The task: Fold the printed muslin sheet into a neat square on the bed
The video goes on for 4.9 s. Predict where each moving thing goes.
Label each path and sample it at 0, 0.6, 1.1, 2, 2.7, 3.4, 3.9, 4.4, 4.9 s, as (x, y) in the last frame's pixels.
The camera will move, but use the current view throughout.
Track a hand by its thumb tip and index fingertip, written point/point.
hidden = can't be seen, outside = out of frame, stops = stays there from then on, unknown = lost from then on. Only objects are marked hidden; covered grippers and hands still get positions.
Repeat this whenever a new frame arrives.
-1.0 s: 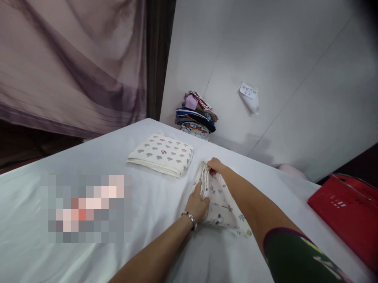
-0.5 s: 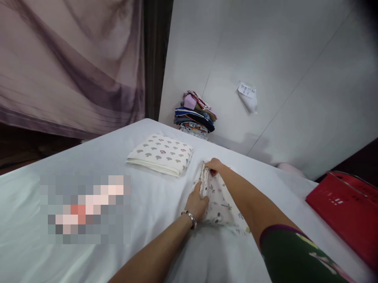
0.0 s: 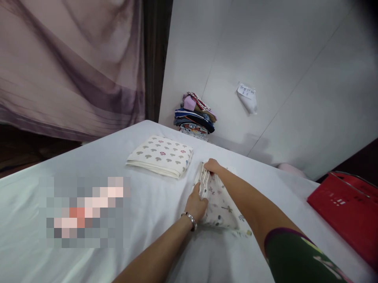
white leaf-print muslin sheet: (219, 200) (218, 201) (216, 198) (218, 191) (223, 194) (215, 197) (218, 196) (216, 184) (226, 204)
left hand: (203, 199)/(199, 183) (203, 198)/(201, 181) (197, 194)/(196, 185) (197, 197)/(196, 190) (215, 193)/(210, 180) (211, 193)/(205, 181) (205, 185)/(193, 181) (228, 158)/(219, 154) (244, 233)/(244, 225)
right hand: (203, 166)/(206, 168) (206, 166)/(208, 164) (203, 161)/(203, 163) (214, 217)/(209, 199) (218, 247)/(214, 216) (224, 177)/(226, 170) (244, 201)/(243, 194) (237, 204)/(232, 189) (261, 197)/(252, 197)

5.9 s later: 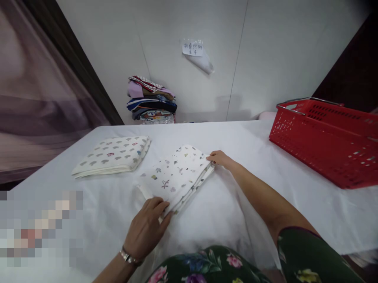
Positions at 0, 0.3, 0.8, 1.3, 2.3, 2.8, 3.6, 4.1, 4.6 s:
left hand: (171, 213)/(170, 206) (163, 216)/(164, 215) (170, 224)/(171, 208) (170, 222)/(171, 208) (170, 224)/(172, 205) (170, 222)/(174, 208) (171, 225)/(175, 209) (137, 198)/(134, 189) (134, 181)/(139, 174)
right hand: (206, 159)/(209, 160) (206, 160)/(209, 161) (208, 166)/(212, 166) (207, 169)/(213, 169) (207, 166)/(212, 167) (206, 159)/(209, 159) (207, 164)/(210, 165) (206, 164)/(208, 166) (205, 164)/(205, 163)

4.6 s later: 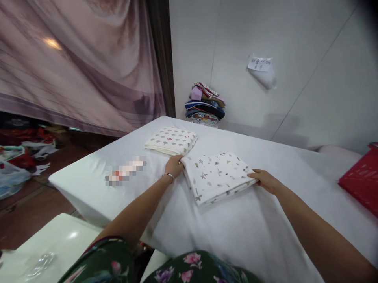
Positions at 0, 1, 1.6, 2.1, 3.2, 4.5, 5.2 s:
white leaf-print muslin sheet: (217, 175) (217, 173) (217, 173) (215, 174) (209, 177) (223, 160) (224, 161)
left hand: (182, 165)/(186, 160) (201, 194)/(194, 198) (200, 200)/(199, 195) (206, 175)/(204, 164) (202, 163)/(196, 155) (208, 169)/(208, 163) (198, 169)/(199, 166)
right hand: (247, 176)/(245, 175) (231, 191)/(225, 185) (232, 190)/(227, 186) (227, 175)/(224, 170) (219, 155)/(221, 149) (258, 172)/(255, 169) (261, 179)/(256, 171)

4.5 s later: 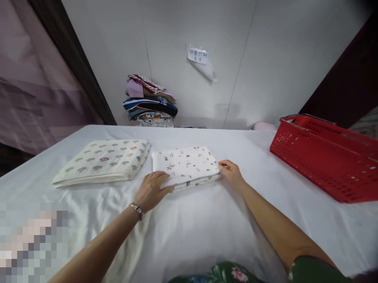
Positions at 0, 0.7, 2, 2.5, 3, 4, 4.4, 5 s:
left hand: (171, 185)/(169, 176) (158, 191)/(158, 186) (160, 193)/(159, 187) (160, 191)/(161, 188) (161, 194)/(161, 188) (161, 194)/(162, 188) (162, 195)/(163, 185) (160, 191)/(161, 182)
right hand: (221, 166)/(218, 164) (225, 173)/(219, 167) (221, 177)/(216, 173) stops

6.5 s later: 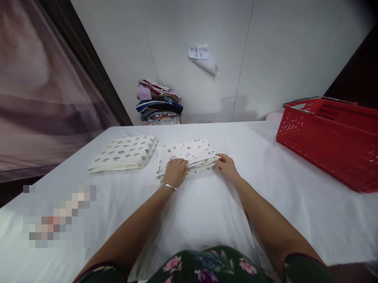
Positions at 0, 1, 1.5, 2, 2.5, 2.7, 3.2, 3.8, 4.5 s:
left hand: (188, 168)/(189, 163) (191, 172)/(192, 173) (191, 173)/(192, 175) (201, 170)/(200, 169) (203, 170)/(204, 171) (204, 171)/(204, 171) (191, 172)/(192, 173) (176, 177)/(178, 178) (171, 181)/(176, 180)
right hand: (216, 161)/(215, 156) (215, 164)/(214, 159) (215, 164)/(213, 159) (215, 161)/(214, 158) (215, 165)/(212, 160) (212, 170)/(208, 161) (214, 167)/(209, 162) (216, 168)/(210, 162) (217, 169)/(210, 165)

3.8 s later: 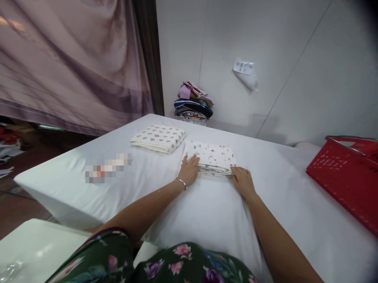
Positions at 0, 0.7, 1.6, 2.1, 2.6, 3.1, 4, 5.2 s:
white leaf-print muslin sheet: (209, 158) (209, 159) (204, 157) (205, 161) (208, 161) (209, 150) (209, 150) (211, 153)
left hand: (197, 170)/(198, 173) (193, 172)/(196, 173) (194, 161)/(194, 159) (196, 154)/(194, 148) (192, 142)/(189, 138) (189, 139)/(188, 139) (184, 154)/(186, 152) (182, 157)/(182, 157)
right hand: (236, 175)/(230, 169) (235, 177)/(229, 171) (214, 170)/(215, 162) (217, 154)/(221, 149) (226, 155)/(232, 149) (227, 151)/(228, 148) (227, 171)/(225, 164) (229, 172)/(226, 167)

